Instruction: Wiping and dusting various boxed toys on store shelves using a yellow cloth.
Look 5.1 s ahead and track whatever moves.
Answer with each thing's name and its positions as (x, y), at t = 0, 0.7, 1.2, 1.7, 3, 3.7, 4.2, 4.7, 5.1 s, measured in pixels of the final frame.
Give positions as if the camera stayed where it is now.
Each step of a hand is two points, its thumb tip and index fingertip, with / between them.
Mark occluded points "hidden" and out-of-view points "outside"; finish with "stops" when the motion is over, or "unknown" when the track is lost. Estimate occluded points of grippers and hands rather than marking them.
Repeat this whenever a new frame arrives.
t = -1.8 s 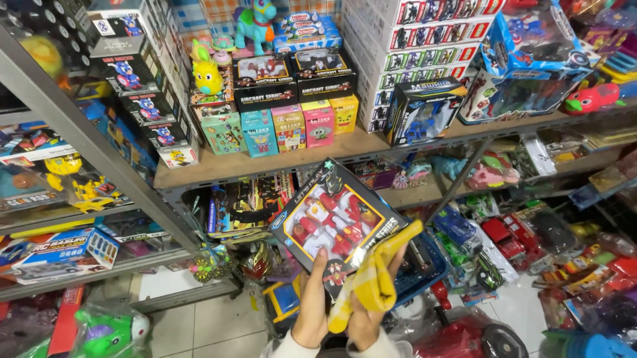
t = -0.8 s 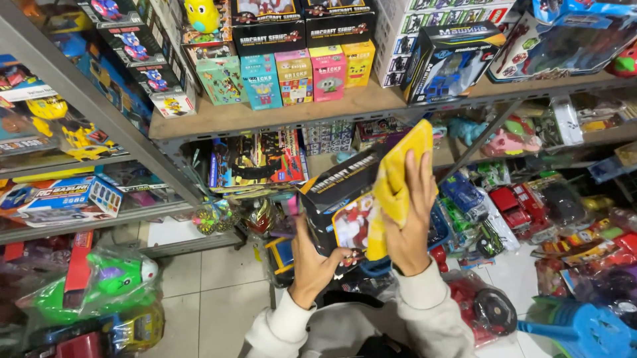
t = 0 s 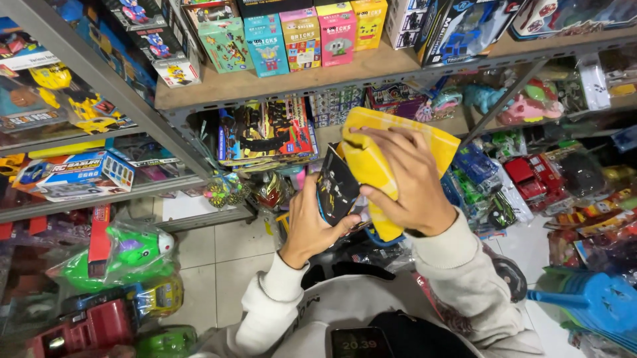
black Aircraft Series toy robot box: (340, 191) (360, 167) (347, 154) (363, 164) (364, 209) (337, 177) (321, 190) (307, 193) (314, 183)
yellow cloth: (394, 164) (430, 187) (418, 182) (418, 171) (429, 180) (379, 209) (368, 208) (351, 185) (368, 190)
left hand: (361, 217)/(321, 170) (320, 179)/(334, 171) (337, 182)/(320, 168) (355, 205)/(318, 173) (340, 226)/(322, 188) (341, 203)/(300, 159) (312, 211)/(316, 180) (288, 205)/(308, 185) (283, 192)/(315, 175)
right hand: (360, 187)/(365, 137) (446, 173)/(417, 156) (430, 193)/(409, 168) (412, 176)/(449, 142) (421, 169)/(411, 162) (379, 226)/(387, 179) (379, 230)/(362, 201) (353, 201)/(341, 164) (365, 184)/(361, 158)

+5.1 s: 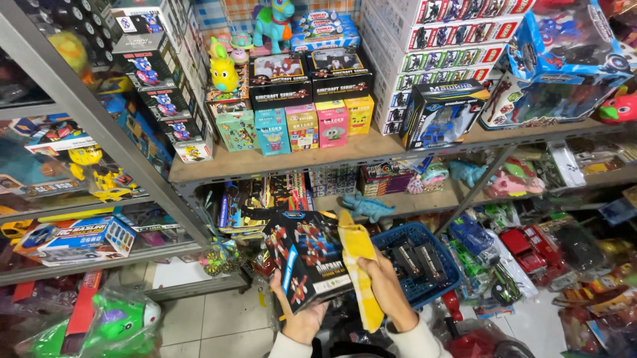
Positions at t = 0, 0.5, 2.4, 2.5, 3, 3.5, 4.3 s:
black Aircraft Series toy robot box: (309, 259) (306, 252) (288, 265) (279, 269) (270, 296) (265, 311) (274, 290)
yellow cloth: (360, 266) (367, 254) (319, 225) (320, 225) (324, 244) (318, 255) (333, 324)
left hand: (278, 269)/(310, 251) (276, 262)/(312, 243) (249, 307)/(298, 279) (249, 270)/(299, 251) (229, 286)/(288, 279) (220, 323)/(272, 295) (242, 316)/(221, 248)
right hand: (358, 260)/(353, 233) (339, 288)/(333, 265) (333, 236)/(321, 225) (330, 229)/(319, 217) (332, 244)/(329, 244) (328, 253)/(319, 259) (336, 346)/(331, 317)

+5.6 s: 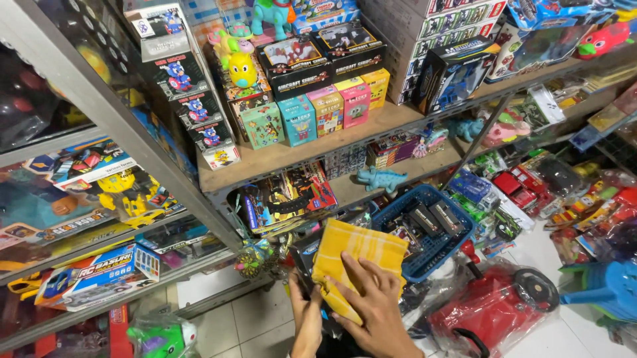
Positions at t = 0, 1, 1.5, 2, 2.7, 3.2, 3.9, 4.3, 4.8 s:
black Aircraft Series toy robot box: (311, 261) (310, 268) (302, 267) (363, 243) (410, 228) (417, 233) (430, 267) (439, 267) (436, 277)
yellow cloth: (358, 261) (368, 278) (355, 272) (410, 251) (475, 225) (501, 212) (500, 229) (494, 232) (495, 242)
left hand: (321, 285)/(303, 265) (289, 282)/(275, 262) (279, 276)/(275, 260) (343, 274)/(335, 266) (405, 255)/(380, 244) (416, 257)/(382, 244) (461, 273)/(413, 247) (470, 282)/(416, 251) (465, 294)/(412, 261)
right hand: (336, 312)/(330, 275) (371, 292)/(361, 254) (359, 294)/(350, 258) unknown

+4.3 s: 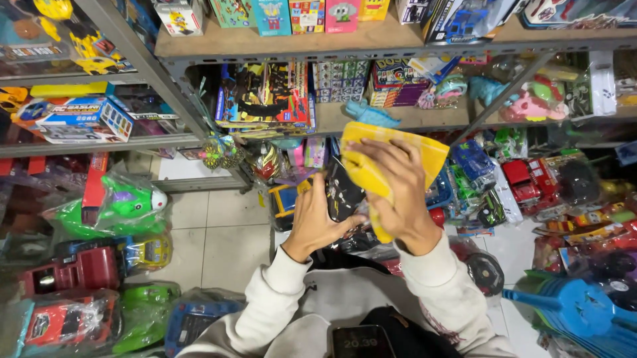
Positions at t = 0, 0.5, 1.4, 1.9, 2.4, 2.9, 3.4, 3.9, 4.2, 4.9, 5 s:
black Aircraft Series toy robot box: (344, 194) (336, 202) (335, 182) (311, 188) (308, 209) (306, 212) (335, 220) (356, 219) (358, 203) (353, 178) (355, 179)
yellow cloth: (392, 164) (387, 175) (387, 205) (356, 216) (357, 200) (353, 208) (380, 208) (409, 215) (412, 199) (404, 173) (413, 160)
left hand: (366, 218)/(330, 171) (356, 226)/(320, 179) (321, 194)/(289, 161) (305, 220)/(303, 174) (289, 215)/(314, 190) (285, 217)/(313, 205) (314, 209)/(346, 187) (335, 205)/(367, 196) (331, 202)/(362, 191) (330, 162)/(368, 159) (333, 159)/(369, 157)
right hand: (368, 191)/(356, 151) (363, 197)/(352, 158) (395, 219)/(388, 189) (361, 250)/(340, 209) (359, 223)/(351, 174) (346, 204)/(350, 182) (371, 212)/(390, 172) (407, 232)/(413, 187) (414, 203)/(417, 176) (391, 203)/(415, 156) (392, 184)/(402, 140)

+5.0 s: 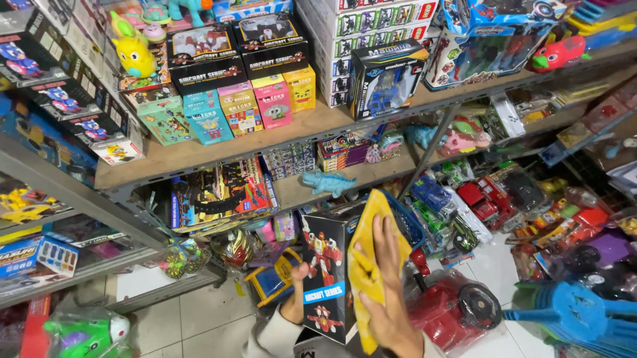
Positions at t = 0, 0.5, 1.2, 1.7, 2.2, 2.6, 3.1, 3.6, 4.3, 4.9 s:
black Aircraft Series toy robot box: (328, 276) (283, 261) (264, 272) (240, 245) (265, 277) (291, 301) (326, 341) (299, 329) (262, 294) (219, 271)
yellow cloth: (374, 261) (316, 238) (278, 250) (208, 303) (296, 327) (333, 313) (361, 276) (331, 268) (336, 276) (295, 300)
left hand: (301, 264)/(335, 249) (261, 243)/(304, 234) (227, 278)/(263, 270) (207, 289)/(249, 278) (227, 286)/(264, 269) (248, 304)/(293, 286) (287, 344)/(331, 307) outside/(296, 291) (206, 281)/(222, 262) (171, 263)/(188, 250)
right hand: (363, 292)/(359, 242) (292, 276)/(298, 227) (248, 271)/(269, 227) outside/(152, 316) (277, 343)/(307, 316) (340, 352)/(339, 297) (372, 285)/(356, 259) (343, 290)/(326, 268) (334, 285)/(323, 276) (282, 307)/(285, 290)

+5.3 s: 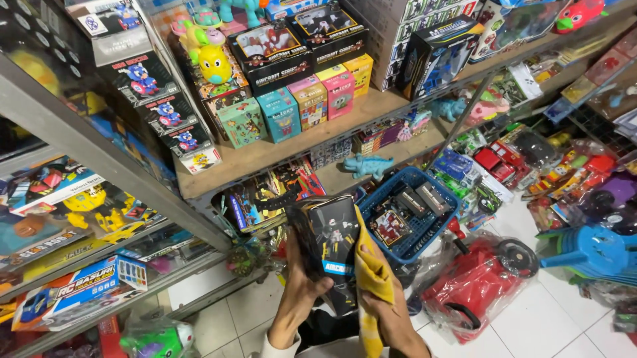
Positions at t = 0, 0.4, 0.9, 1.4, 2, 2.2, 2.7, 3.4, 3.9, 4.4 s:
black Aircraft Series toy robot box: (328, 249) (339, 273) (358, 248) (362, 246) (354, 264) (359, 268) (351, 255) (340, 213) (367, 230) (410, 230)
yellow cloth: (372, 276) (378, 255) (417, 250) (414, 240) (387, 217) (407, 233) (405, 237) (371, 277) (409, 194) (450, 188)
left hand: (330, 281)/(293, 224) (323, 289)/(319, 246) (346, 267)/(359, 249) (351, 268)/(357, 248) (333, 282)/(352, 268) (323, 279)/(343, 265) (337, 274)/(299, 234) (346, 264)/(329, 239) (353, 266)/(325, 223) (406, 266)/(372, 229)
right hand: (367, 296)/(367, 247) (379, 264)/(369, 248) (412, 273)/(405, 247) (426, 253)/(402, 221) (391, 219)/(374, 205) (407, 232)/(392, 230) (411, 243)/(392, 242) (385, 268)/(368, 249) (423, 211)/(414, 190) (462, 202)/(447, 186)

